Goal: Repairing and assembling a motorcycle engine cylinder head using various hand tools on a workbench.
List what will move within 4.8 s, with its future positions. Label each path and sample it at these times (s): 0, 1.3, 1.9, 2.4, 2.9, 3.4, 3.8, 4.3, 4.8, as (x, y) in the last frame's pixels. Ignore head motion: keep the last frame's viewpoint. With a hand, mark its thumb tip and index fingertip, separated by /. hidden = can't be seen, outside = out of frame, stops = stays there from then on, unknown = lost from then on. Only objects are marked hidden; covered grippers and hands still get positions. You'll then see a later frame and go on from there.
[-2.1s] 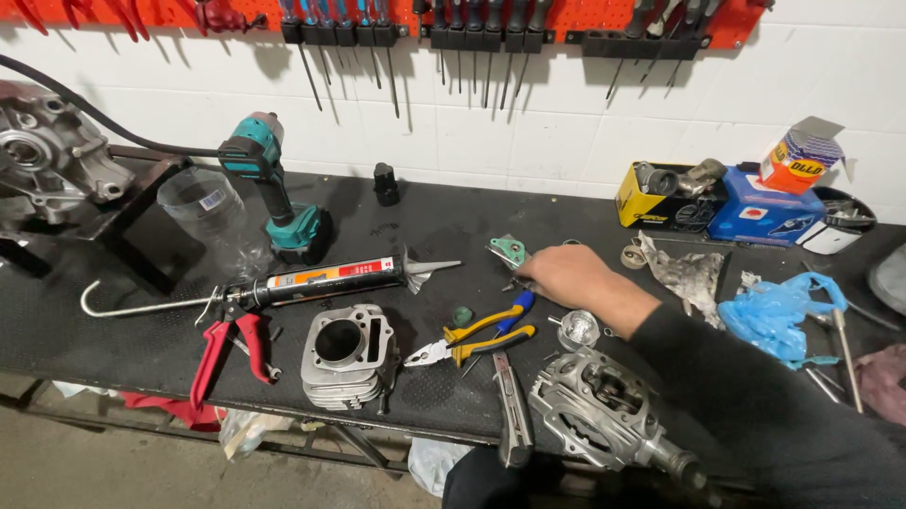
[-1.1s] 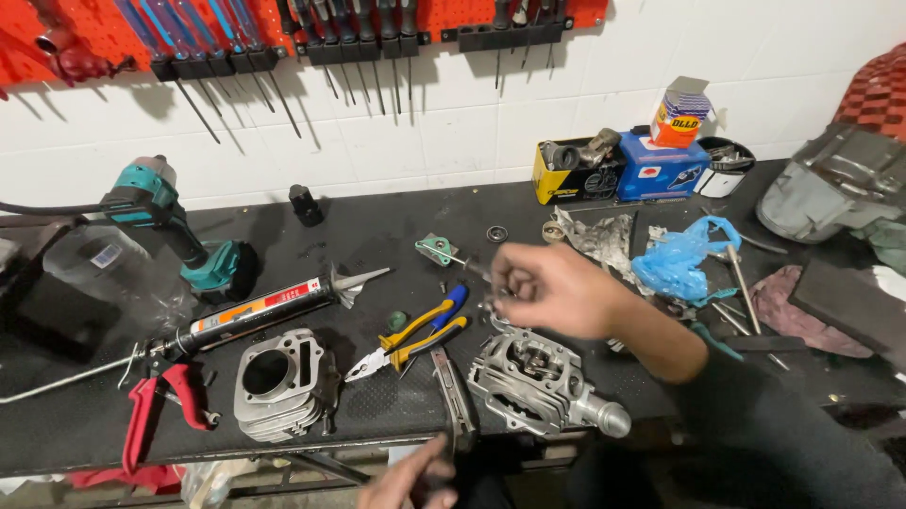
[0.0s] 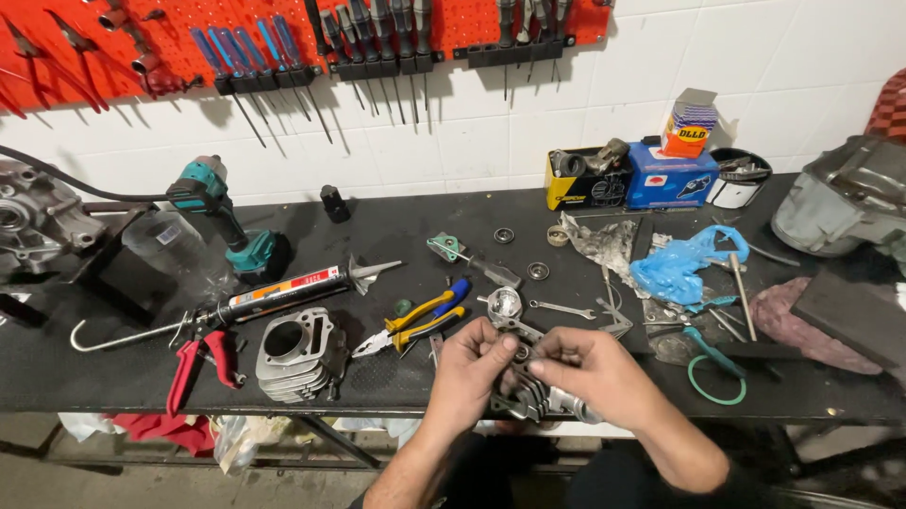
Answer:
small metal rocker arm: (520, 353) (687, 426) (739, 406) (709, 401) (710, 401) (705, 406) stops
dark sandpaper sheet: (852, 318) (881, 320) (736, 457) (706, 435) (725, 417) stops
left hand: (508, 337)/(501, 352) (696, 428)/(696, 425) (748, 408)/(722, 396) (729, 405)/(702, 392) stops
right hand: (538, 370)/(542, 363) (888, 297)/outside (751, 480)/(772, 445) (716, 450)/(727, 420) (716, 449)/(718, 414) (717, 453)/(715, 421) (720, 451)/(715, 422) stops

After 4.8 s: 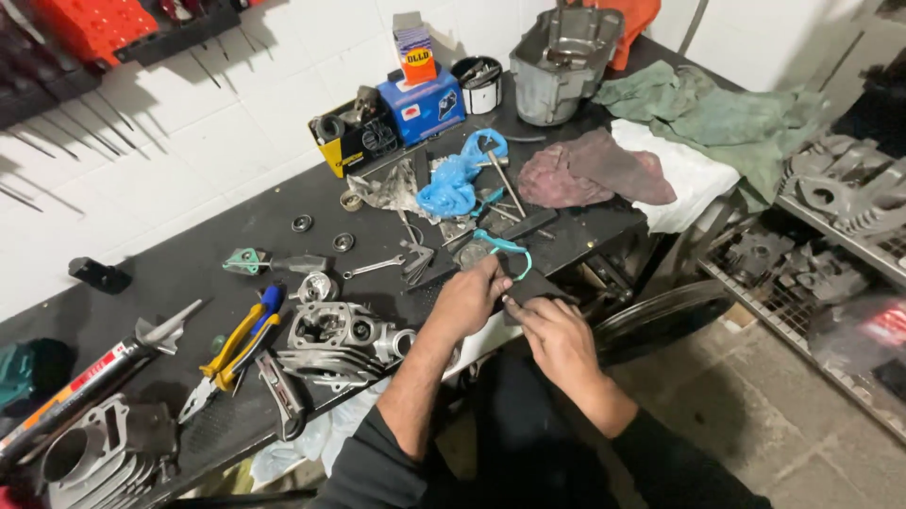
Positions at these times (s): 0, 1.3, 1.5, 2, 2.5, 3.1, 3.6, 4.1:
small metal rocker arm: (504, 293) (506, 293) (507, 294) (508, 299) hidden hidden (324, 269) (347, 263)
dark sandpaper sheet: (535, 293) (531, 294) (528, 289) (529, 304) (591, 160) (552, 166) stops
left hand: (511, 281)/(497, 279) (513, 282)/(498, 278) (513, 286)/(498, 280) (512, 286)/(499, 282) (513, 288)/(502, 284) (375, 410)/(366, 394) (274, 317)/(280, 294) (307, 298)/(310, 295)
right hand: (523, 324)/(509, 303) (524, 328)/(511, 303) (523, 326)/(510, 303) (532, 339)/(519, 317) (594, 202)/(589, 166) (403, 403)/(397, 396) (321, 280)/(333, 264) (352, 271)/(366, 263)

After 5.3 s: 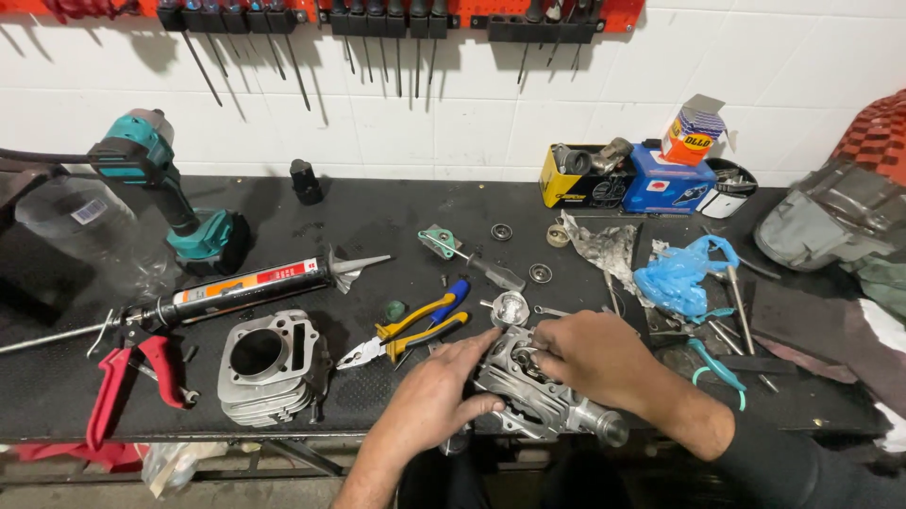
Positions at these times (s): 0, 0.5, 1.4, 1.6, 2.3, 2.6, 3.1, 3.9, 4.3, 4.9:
silver engine cylinder head: (535, 387) (528, 384) (534, 392) (532, 390) (528, 393) (528, 395) (528, 395) (513, 397) (497, 404) (497, 404)
left hand: (500, 409)/(493, 328) (503, 410)/(494, 327) (498, 412)/(526, 316) (496, 413)/(525, 317) (492, 415)/(530, 326) (493, 414)/(530, 331) (495, 418)/(524, 333) (471, 349)/(557, 333) (338, 408)/(349, 389) unknown
right hand: (535, 361)/(545, 350) (534, 368)/(543, 342) (532, 367)/(524, 341) (533, 366)/(538, 353) (532, 367)/(536, 352) (530, 366)/(539, 354) (532, 366)/(538, 350) (642, 300)/(646, 288) (734, 299)/(739, 283) (745, 351)/(765, 350)

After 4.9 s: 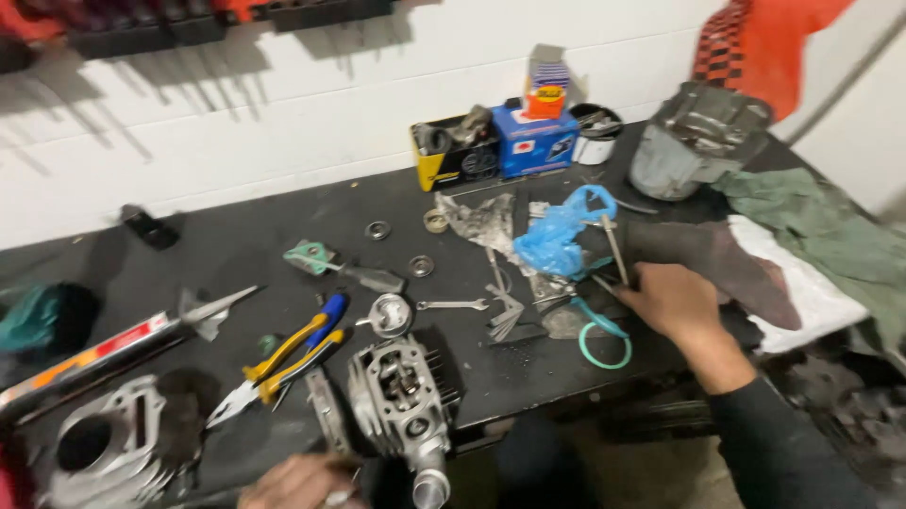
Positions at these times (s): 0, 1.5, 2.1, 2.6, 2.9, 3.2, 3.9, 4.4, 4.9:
yellow-handled pliers: (270, 379) (270, 379) (270, 379) (270, 379) (270, 379) (270, 379) (270, 379) (293, 357) (312, 349)
long metal socket rod: (614, 252) (541, 253) (582, 219) stops
blue plastic bag: (559, 235) (577, 218) (571, 235) stops
right hand: (622, 290)/(642, 284) (553, 278)/(544, 257) (668, 250)/(674, 234) (670, 292)/(674, 252) (557, 290)/(551, 265) (515, 266)/(512, 246) (428, 295)/(424, 275) (431, 303)/(434, 284) (360, 351)/(324, 279)

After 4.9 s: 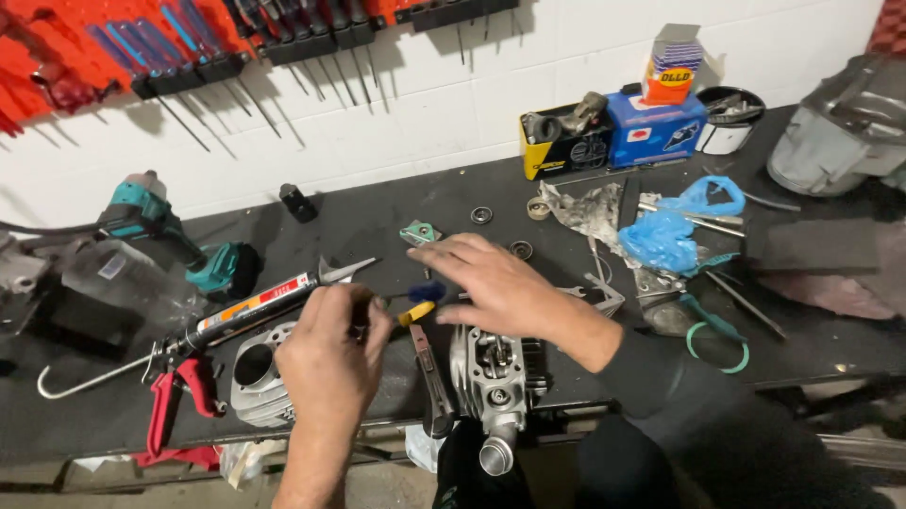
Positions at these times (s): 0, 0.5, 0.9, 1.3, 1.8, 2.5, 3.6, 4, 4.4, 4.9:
blue-handled screwdriver: (426, 291) (588, 315) (557, 343) (551, 343) (549, 339) (615, 274) (616, 273) (632, 273) stops
yellow-handled pliers: (403, 317) (372, 352) stops
left hand: (378, 303)/(362, 302) (537, 388)/(477, 291) (519, 370)/(486, 295) (519, 370)/(487, 293) (521, 368)/(486, 292) (459, 328)/(463, 305) (481, 305)/(479, 295) (438, 347)/(424, 315) (465, 374)/(442, 347) (469, 375)/(450, 344)
right hand: (445, 318)/(417, 251) (618, 341)/(575, 298) (593, 354)/(547, 326) (586, 351)/(542, 323) (585, 345)/(534, 327) (617, 290)/(610, 261) (611, 289)/(603, 264) (544, 337)/(542, 319) (536, 355)/(528, 323) (491, 298)/(488, 296)

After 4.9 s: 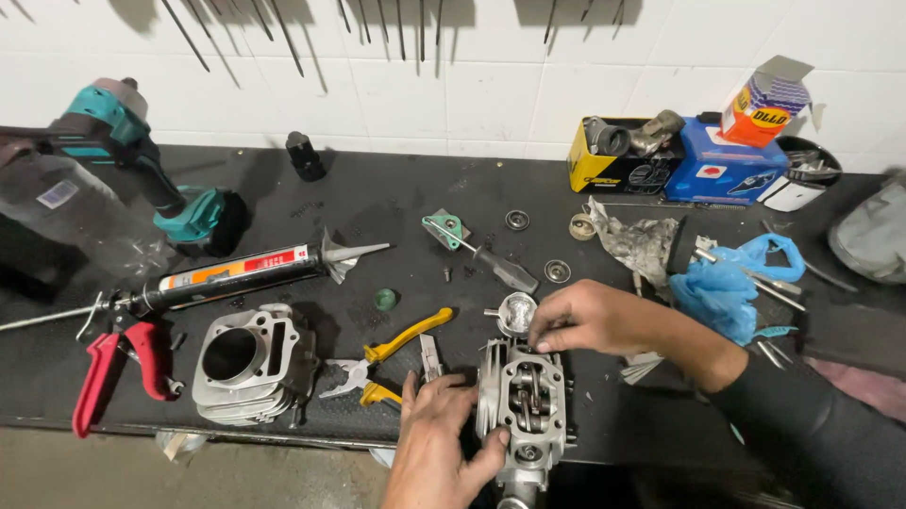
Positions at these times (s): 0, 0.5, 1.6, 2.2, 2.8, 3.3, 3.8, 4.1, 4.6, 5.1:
silver engine cylinder head: (527, 410) (528, 411) (528, 405) (531, 407) (543, 416) stops
left hand: (500, 438)/(480, 392) (500, 438)/(479, 396) (504, 435)/(484, 406) (506, 431)/(487, 381) (542, 383)/(524, 374) (550, 382)/(529, 382) (552, 382)/(535, 374) (567, 389)/(535, 376) stops
right hand: (541, 350)/(534, 343) (540, 347)/(538, 340) (539, 346)/(537, 339) (548, 347)/(549, 339) (603, 391)/(608, 378) (609, 400)/(618, 387) (606, 416)/(614, 400) stops

